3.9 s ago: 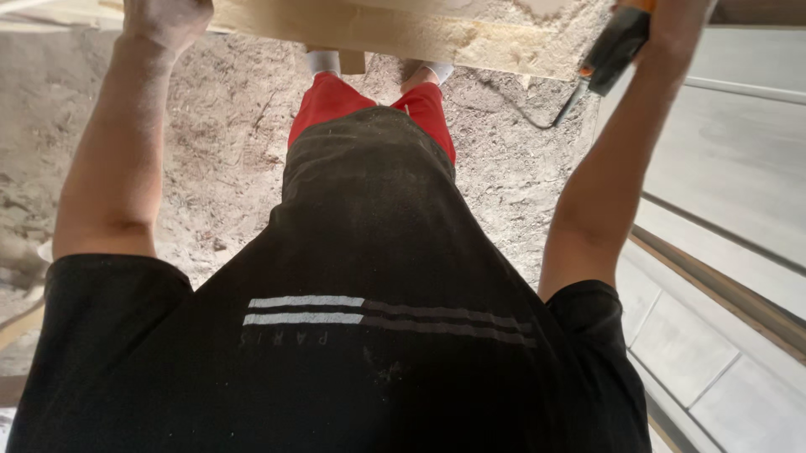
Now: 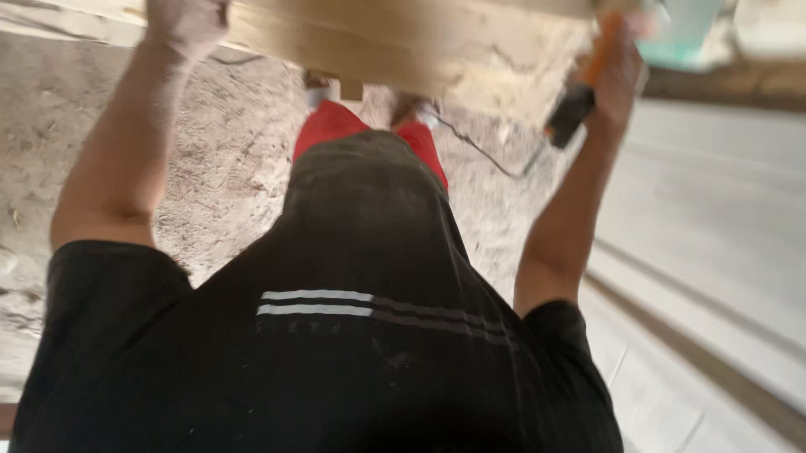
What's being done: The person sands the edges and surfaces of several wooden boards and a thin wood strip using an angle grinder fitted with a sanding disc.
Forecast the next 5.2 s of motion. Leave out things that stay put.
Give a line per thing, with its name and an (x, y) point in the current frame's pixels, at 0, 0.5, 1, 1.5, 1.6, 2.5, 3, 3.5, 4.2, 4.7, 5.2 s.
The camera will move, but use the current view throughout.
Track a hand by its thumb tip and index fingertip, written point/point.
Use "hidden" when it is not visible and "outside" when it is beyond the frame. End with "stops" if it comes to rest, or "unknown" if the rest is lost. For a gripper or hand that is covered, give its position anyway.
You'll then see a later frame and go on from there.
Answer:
orange and black angle grinder: (597, 69) (594, 148) (514, 207) (468, 115) (432, 84) (544, 85) (619, 61) (322, 62) (591, 66) (371, 65) (406, 76)
right hand: (617, 42)/(607, 36) (630, 139)/(594, 130) (548, 205)/(518, 191) (489, 111)/(468, 97) (443, 70)/(424, 69) (568, 33)/(547, 53) (662, 9)/(628, 15) (294, 37)/(317, 47) (622, 7)/(589, 28) (345, 13)/(361, 32) (392, 38)/(400, 30)

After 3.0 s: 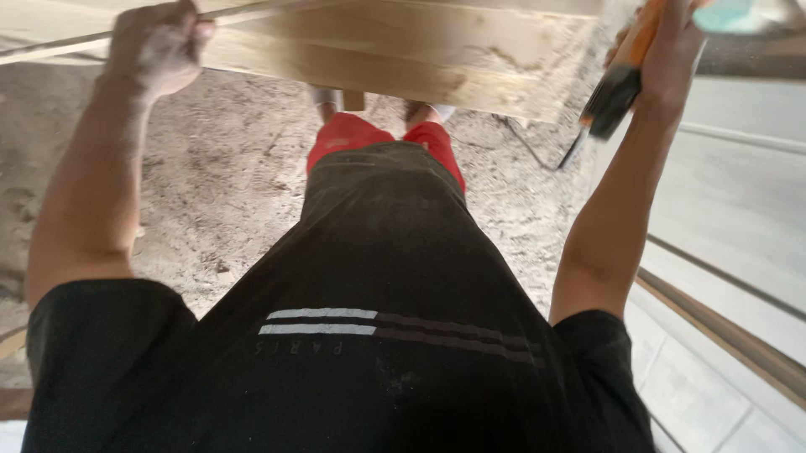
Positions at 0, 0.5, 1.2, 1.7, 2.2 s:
orange and black angle grinder: (633, 53) (315, 82) (601, 61) (364, 81) (402, 87)
thin wood strip: (208, 16) (61, 18) outside (76, 2) (23, 17)
left hand: (207, 23)/(194, 34) (171, 15)/(188, 5) outside/(115, 6) unknown
right hand: outside/(645, 0) (284, 61)/(310, 66) outside/(600, 18) (333, 32)/(353, 45) (384, 50)/(393, 39)

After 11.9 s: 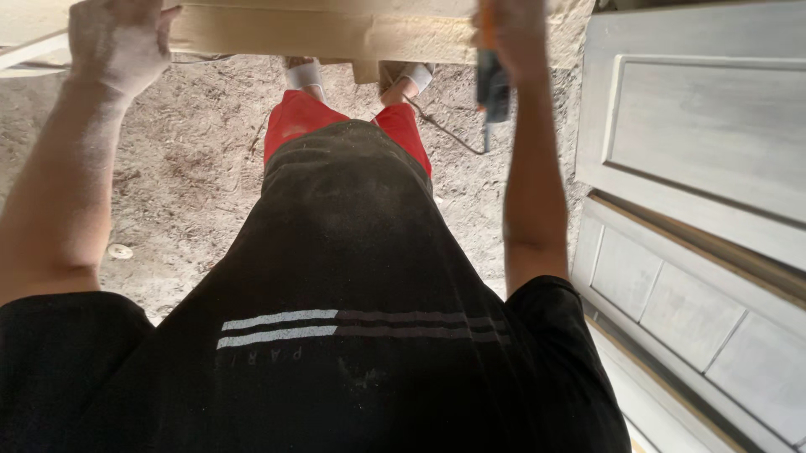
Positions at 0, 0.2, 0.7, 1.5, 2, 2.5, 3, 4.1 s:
orange and black angle grinder: (491, 50) (600, 17) (467, 37) (489, 44) (582, 0) (307, 51) (582, 16) (353, 52)
thin wood strip: (53, 44) (38, 49) (43, 42) (50, 32) (44, 63) (61, 37) outside hidden
left hand: (171, 2)/outside (146, 10)/outside unknown
right hand: (483, 15)/outside outside outside outside outside (280, 42)/(302, 37) outside (326, 43)/(339, 31)

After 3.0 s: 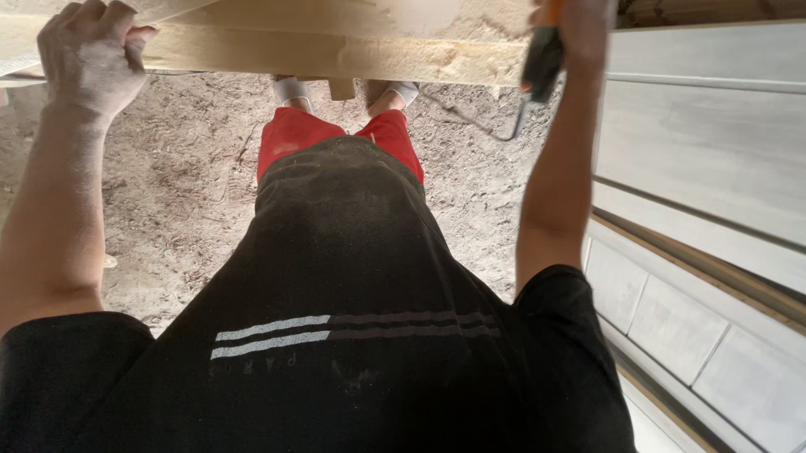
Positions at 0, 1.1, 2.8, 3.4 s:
orange and black angle grinder: (545, 44) (324, 77) (419, 107) (307, 76)
right hand: outside (296, 69)/(310, 57) (439, 107)/(414, 93) (283, 63)/(306, 72)

